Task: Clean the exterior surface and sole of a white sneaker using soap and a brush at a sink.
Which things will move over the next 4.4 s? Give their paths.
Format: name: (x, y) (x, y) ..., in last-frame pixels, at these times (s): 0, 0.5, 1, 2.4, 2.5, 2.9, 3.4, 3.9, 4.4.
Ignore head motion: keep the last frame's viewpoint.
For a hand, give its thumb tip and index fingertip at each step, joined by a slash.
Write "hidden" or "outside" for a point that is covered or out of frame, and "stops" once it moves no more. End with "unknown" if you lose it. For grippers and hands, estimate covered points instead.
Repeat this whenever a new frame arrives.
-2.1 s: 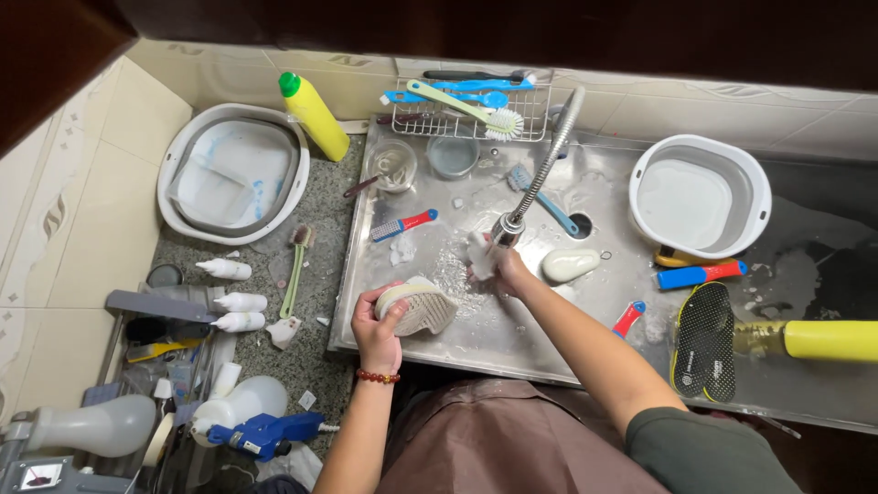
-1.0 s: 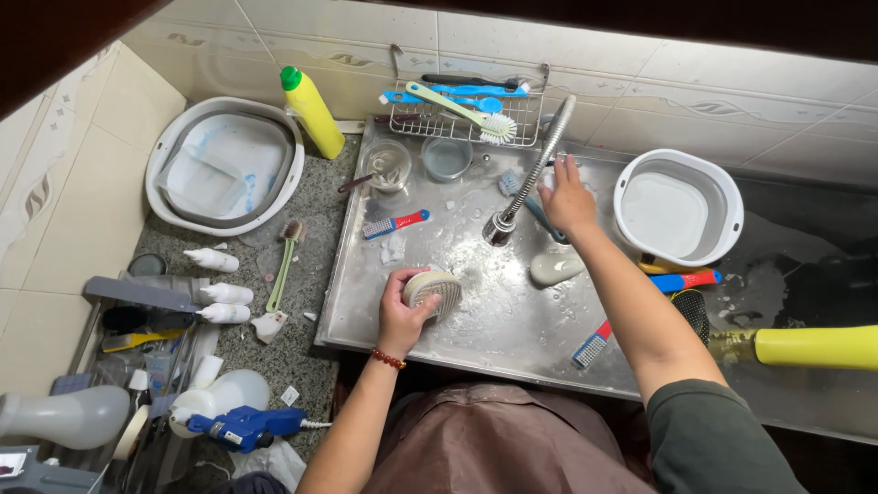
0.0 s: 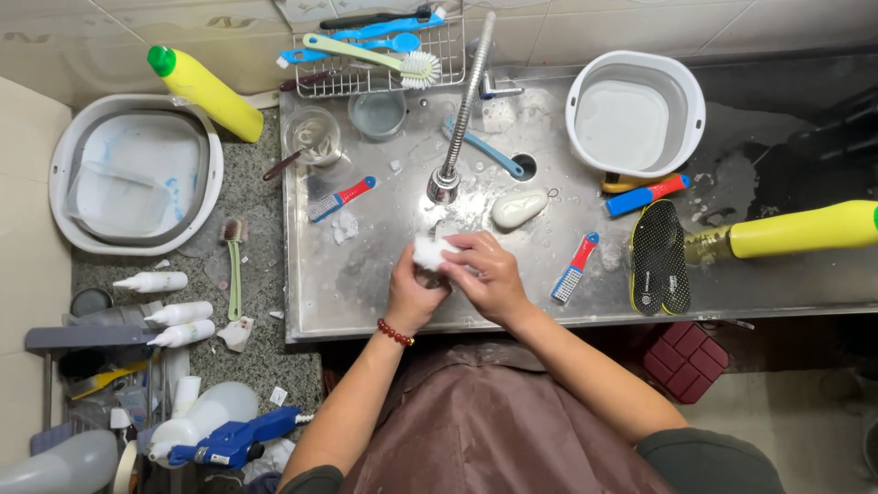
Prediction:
white cleaning sponge: (432, 251) (455, 242) (459, 242) (459, 250) (459, 256) (447, 266) (487, 259) (470, 265) (460, 272)
left hand: (451, 273)/(435, 248) (439, 275)/(424, 260) (439, 278)/(423, 266) (447, 287)/(433, 277) (449, 287)/(437, 278) (453, 292)/(436, 282) (426, 293)/(410, 283) (428, 297)/(422, 268) (426, 304)/(423, 280)
right hand: (445, 268)/(446, 257) (465, 258)/(466, 252) (468, 255)/(470, 250) (473, 263)/(468, 249) (474, 268)/(470, 255) (463, 280)/(460, 268) (509, 250)/(483, 235) (468, 272)/(472, 257) (457, 297)/(462, 272)

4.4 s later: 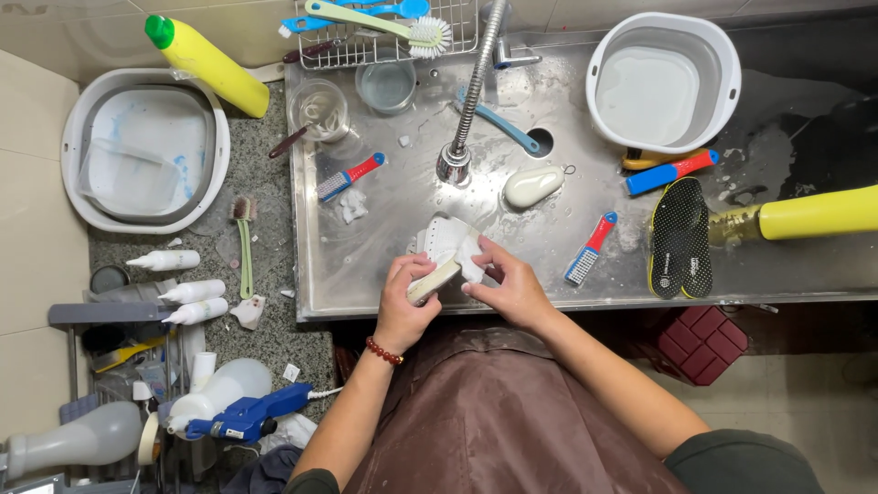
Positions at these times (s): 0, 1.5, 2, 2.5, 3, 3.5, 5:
white cleaning sponge: (471, 261) (446, 266) (453, 264) (453, 266) (472, 259) (453, 257) (437, 259)
left hand: (435, 294)/(431, 270) (439, 296)/(434, 275) (435, 297)/(426, 274) (422, 287)/(407, 261) (423, 289)/(410, 262) (429, 298)/(420, 272) (414, 299)/(413, 276)
right hand: (467, 287)/(473, 260) (457, 287)/(456, 273) (465, 280)/(461, 271) (459, 267)/(458, 259) (485, 254)/(476, 244) (454, 265)/(456, 252) (450, 271)/(447, 262)

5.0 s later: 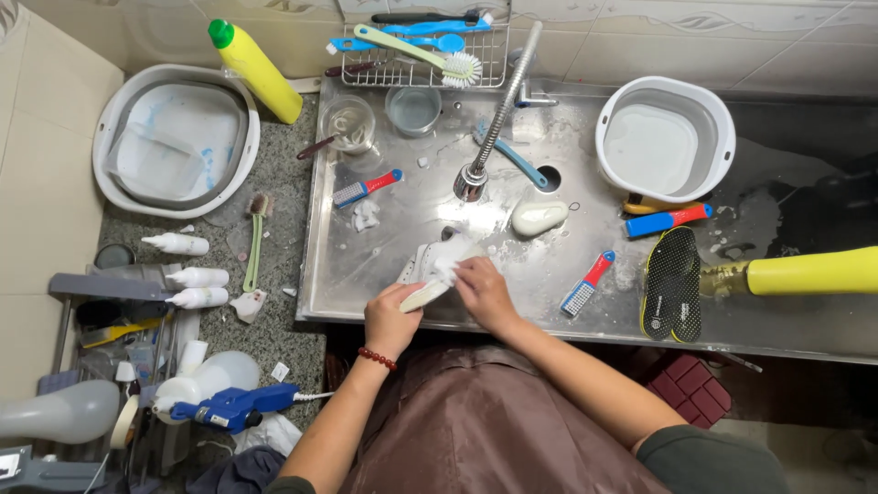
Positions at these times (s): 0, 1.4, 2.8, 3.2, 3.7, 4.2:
white sneaker: (436, 273) (437, 266) (466, 248) stops
white cleaning sponge: (446, 268) (481, 244) (486, 245) (483, 233) stops
left hand: (420, 302)/(422, 280) (411, 297)/(409, 274) (494, 254)/(465, 232) (488, 246)/(458, 222) (482, 244)/(452, 222) (483, 254)/(450, 222)
right hand: (457, 281)/(455, 272) (481, 253)/(483, 251) (492, 261)/(491, 250) (489, 245)/(488, 234) (492, 236)/(492, 230) (495, 240)/(490, 233)

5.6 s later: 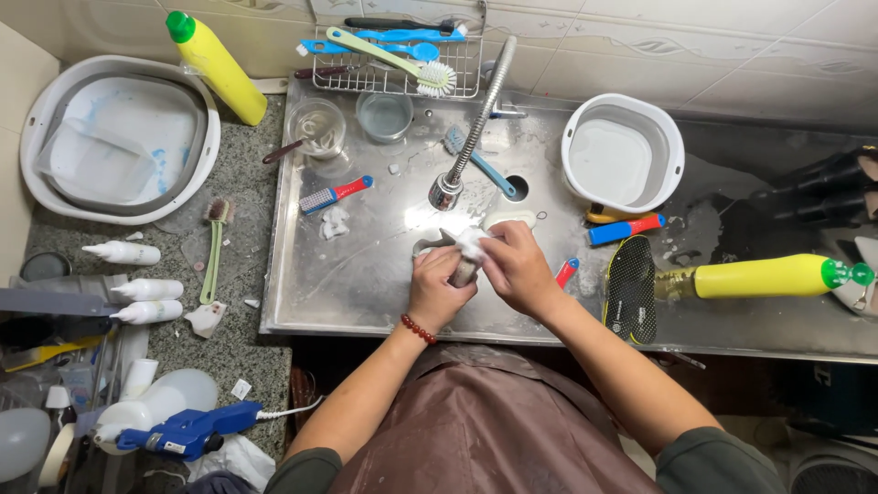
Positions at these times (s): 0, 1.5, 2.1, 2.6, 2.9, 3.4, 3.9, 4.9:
white sneaker: (457, 258) (462, 277) (463, 284) (463, 286) (461, 290) (463, 284) (461, 283) (440, 296)
white cleaning sponge: (472, 243) (480, 246) (474, 243) (460, 246) (482, 253) (473, 237) (477, 241) (436, 263)
left hand: (475, 279)/(471, 255) (487, 268)/(468, 242) (466, 267)/(460, 246) (444, 255)/(453, 243) (440, 257)/(452, 245) (448, 253)/(458, 240) (445, 251)/(454, 238) (409, 254)/(415, 266)
right hand: (484, 259)/(480, 242) (489, 262)/(484, 247) (485, 262)/(483, 248) (469, 267)/(465, 251) (486, 263)/(483, 254) (480, 257)/(479, 242) (484, 259)/(482, 246) (450, 276)/(447, 269)

